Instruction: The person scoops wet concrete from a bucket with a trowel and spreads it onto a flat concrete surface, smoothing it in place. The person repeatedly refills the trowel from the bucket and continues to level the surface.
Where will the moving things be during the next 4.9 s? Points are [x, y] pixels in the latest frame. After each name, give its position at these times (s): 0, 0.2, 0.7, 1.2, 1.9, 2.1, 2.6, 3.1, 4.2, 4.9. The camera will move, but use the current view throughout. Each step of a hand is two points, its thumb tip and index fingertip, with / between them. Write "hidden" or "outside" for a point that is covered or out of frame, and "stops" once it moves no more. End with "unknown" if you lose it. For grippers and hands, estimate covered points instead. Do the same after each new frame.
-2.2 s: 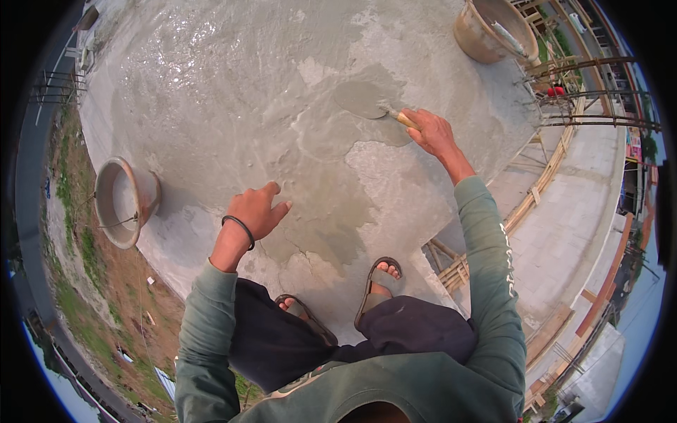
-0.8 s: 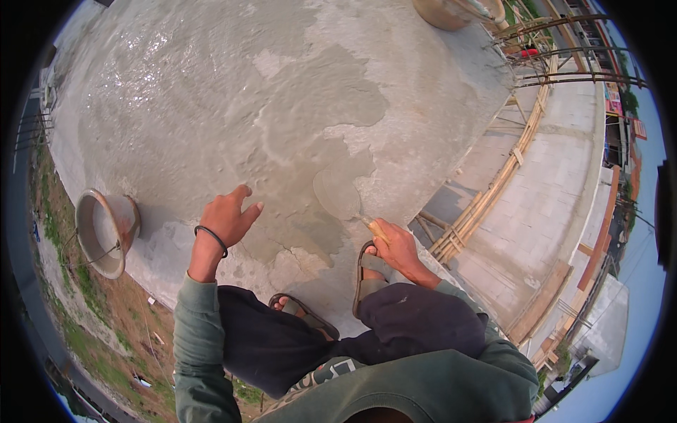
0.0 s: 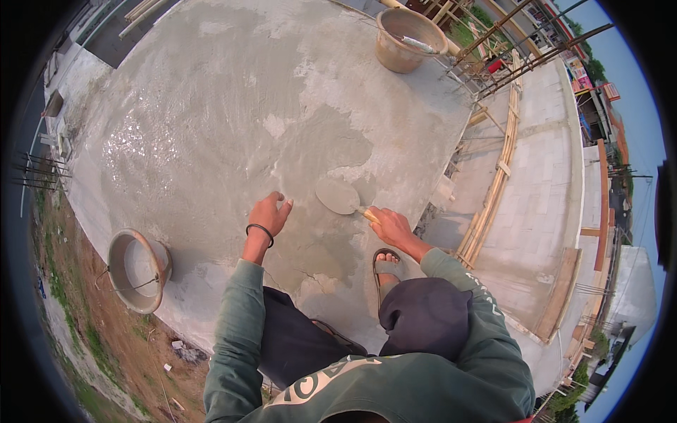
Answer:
round-bladed trowel with wooden handle: [349, 204] [353, 182] [337, 193] [363, 166] [364, 159] [368, 149] [319, 164] [358, 106] [339, 130] [362, 56]
empty tan bucket with wrapped wire handle: [408, 40] [408, 40] [408, 40] [408, 40] [402, 29] [385, 39] [226, 207] [211, 310] [333, 217] [333, 217]
bucket of wet concrete with bare wire handle: [139, 271] [139, 271] [139, 271] [139, 271] [139, 271] [139, 271] [139, 271] [139, 271] [140, 261] [295, 79]
left hand: [290, 206]/[279, 201] [275, 203]/[267, 199] [315, 108]/[305, 106] [358, 40]/[344, 51] outside outside [134, 329]/[155, 349] [162, 405]/[183, 416] [91, 251]/[103, 262] [256, 36]/[260, 54]
right hand: [373, 226]/[370, 213] [378, 200]/[375, 187] [365, 195]/[360, 187] [384, 181]/[379, 172] [385, 180]/[386, 164] [379, 175]/[380, 162] [348, 178]/[342, 164] [373, 128]/[374, 117] [367, 151]/[366, 137] [395, 87]/[397, 72]

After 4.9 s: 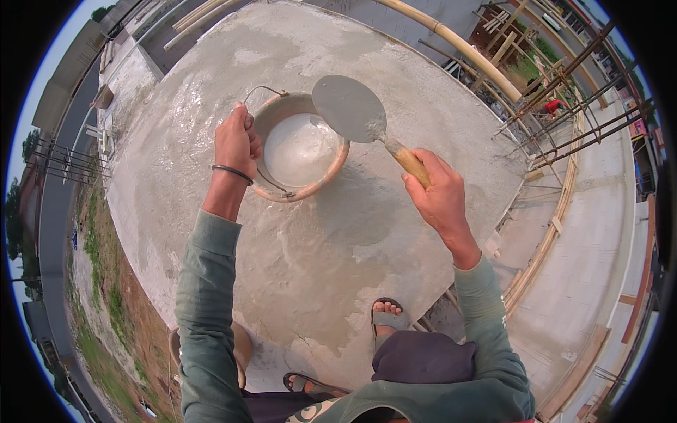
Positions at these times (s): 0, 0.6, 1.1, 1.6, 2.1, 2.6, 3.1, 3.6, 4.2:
round-bladed trowel with wooden handle: [370, 127] [397, 138] [427, 109] [472, 108] [472, 118] [491, 116] [413, 135] [438, 125] [496, 126]
bucket of wet concrete with bare wire handle: [298, 146] [389, 131] stops
left hand: [239, 103]/[241, 129] [372, 79]/[373, 100] [347, 76]/[353, 90] [348, 80]/[356, 99] [341, 82]/[344, 100] [342, 82]/[346, 101] [347, 81]/[353, 102] [349, 80]/[356, 101] [347, 80]/[349, 100]
right hand: [410, 173]/[414, 152] [417, 154]/[420, 148] [457, 131]/[458, 122] [484, 117]/[486, 114] [490, 140]/[492, 136] [502, 138]/[502, 132] [431, 159]/[430, 147] [465, 152]/[465, 143] [503, 149]/[508, 144]

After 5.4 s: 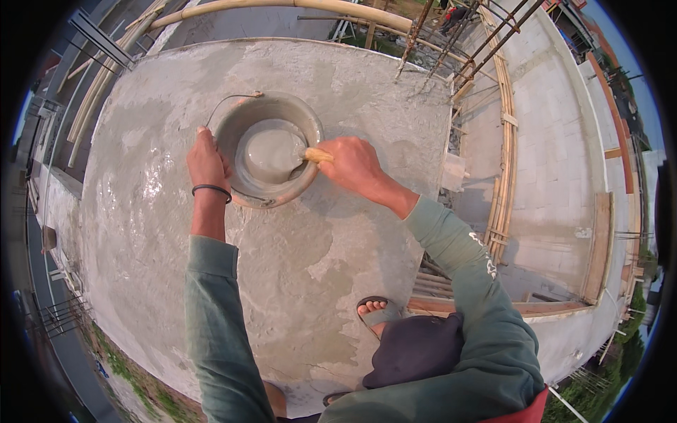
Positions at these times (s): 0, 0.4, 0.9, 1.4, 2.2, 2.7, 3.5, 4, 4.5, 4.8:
round-bladed trowel with wooden handle: [290, 153] [335, 88] [369, 79] [380, 58] [289, 131] [298, 130] [406, 149] [442, 141] [401, 233] [379, 252]
bucket of wet concrete with bare wire handle: [268, 149] [268, 146] [268, 146] [270, 147] [269, 148] [271, 151] [274, 165] [343, 257] [368, 271] [364, 265]
left hand: [201, 126]/[212, 146] [198, 124]/[210, 144] [200, 124]/[213, 143] [210, 119]/[221, 140] [212, 115]/[222, 138] [218, 113]/[233, 131] [233, 136]/[237, 167] [310, 225]/[309, 258] [360, 240]/[363, 267] [346, 240]/[353, 268]
right hand: [323, 164]/[321, 154] [371, 106]/[371, 89] [396, 93]/[396, 88] [405, 91]/[402, 79] [324, 144]/[321, 137] [350, 143]/[344, 124] [439, 180]/[439, 161] [470, 189]/[470, 174] [434, 262]/[431, 249] [405, 267]/[403, 250]

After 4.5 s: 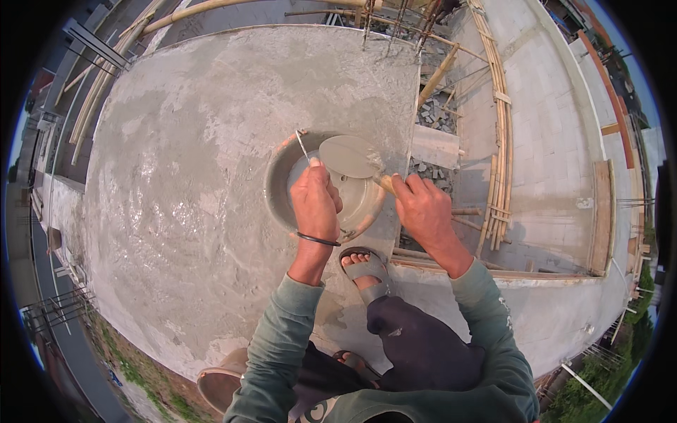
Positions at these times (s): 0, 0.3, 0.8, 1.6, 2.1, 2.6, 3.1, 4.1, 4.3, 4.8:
round-bladed trowel with wooden handle: [365, 166] [351, 194] [381, 126] [402, 103] [327, 70] [318, 143] [309, 108] [337, 62] [318, 56] [316, 52]
bucket of wet concrete with bare wire handle: [326, 190] [323, 187] [325, 184] [242, 237] [233, 247] [239, 225] [244, 206] [253, 217] stops
left hand: [315, 159]/[320, 186] [304, 163]/[313, 190] [287, 172]/[298, 197] [214, 228]/[221, 250] [206, 249]/[215, 266] unknown
right hand: [404, 195]/[398, 180] [379, 208]/[374, 190] [424, 156]/[425, 136] [433, 127]/[433, 114] [361, 96]/[356, 84] [351, 138]/[347, 130] [334, 109]/[335, 104] [341, 74]/[345, 75] [323, 68]/[327, 67] [324, 67]/[327, 63]

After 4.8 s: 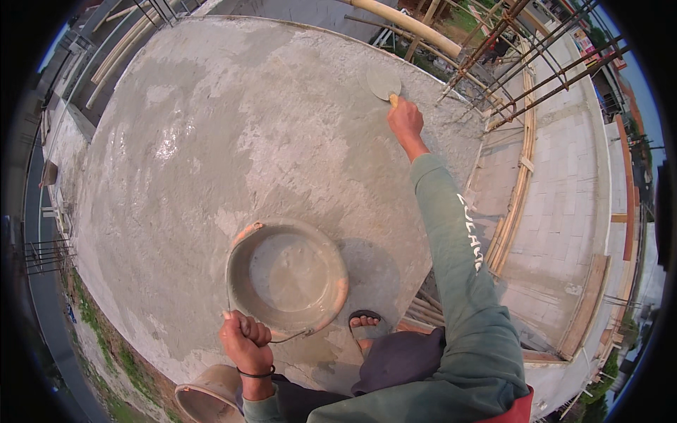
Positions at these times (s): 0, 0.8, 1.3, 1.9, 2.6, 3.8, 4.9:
round-bladed trowel with wooden handle: [388, 90] [373, 100] [423, 116] [384, 120] [303, 132] [382, 127] [377, 199]
left hand: [224, 310]/[241, 332] [219, 308]/[238, 329] [226, 305]/[243, 327] [242, 305]/[261, 327] [230, 307]/[248, 329] [224, 306]/[242, 329] [236, 295]/[249, 319]
right hand: [391, 110]/[395, 105] [378, 125]/[384, 119] [417, 136]/[424, 133] [387, 143]/[394, 136] [324, 148]/[331, 144] [405, 148]/[400, 130] [385, 230]/[393, 219]

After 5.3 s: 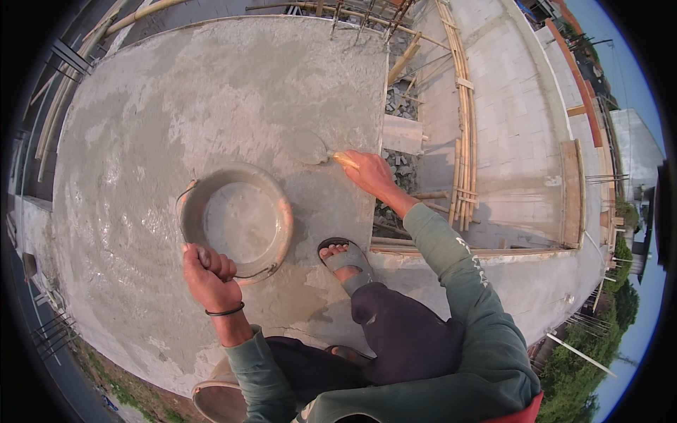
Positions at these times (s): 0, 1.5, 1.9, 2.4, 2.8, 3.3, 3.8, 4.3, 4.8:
round-bladed trowel with wooden handle: [319, 152] [284, 154] [285, 297] [263, 299] [240, 249] [257, 218] [274, 203] [298, 171] [236, 175]
bucket of wet concrete with bare wire handle: [236, 222] [191, 301] [186, 339] [192, 345] stops
left hand: [188, 244]/[201, 263] [146, 324]/[165, 339] [149, 360]/[166, 373] [156, 367]/[172, 378] [156, 369]/[174, 379] [162, 368]/[178, 379] [164, 365]/[180, 377] [165, 359]/[181, 371] [165, 355]/[182, 369]
right hand: [349, 167]/[351, 152] [306, 177]/[304, 160] [311, 281]/[297, 272] [293, 295]/[278, 284] [273, 261]/[267, 245] [285, 231]/[280, 215] [304, 218]/[299, 202] [314, 196]/[317, 183] [270, 183]/[264, 169]

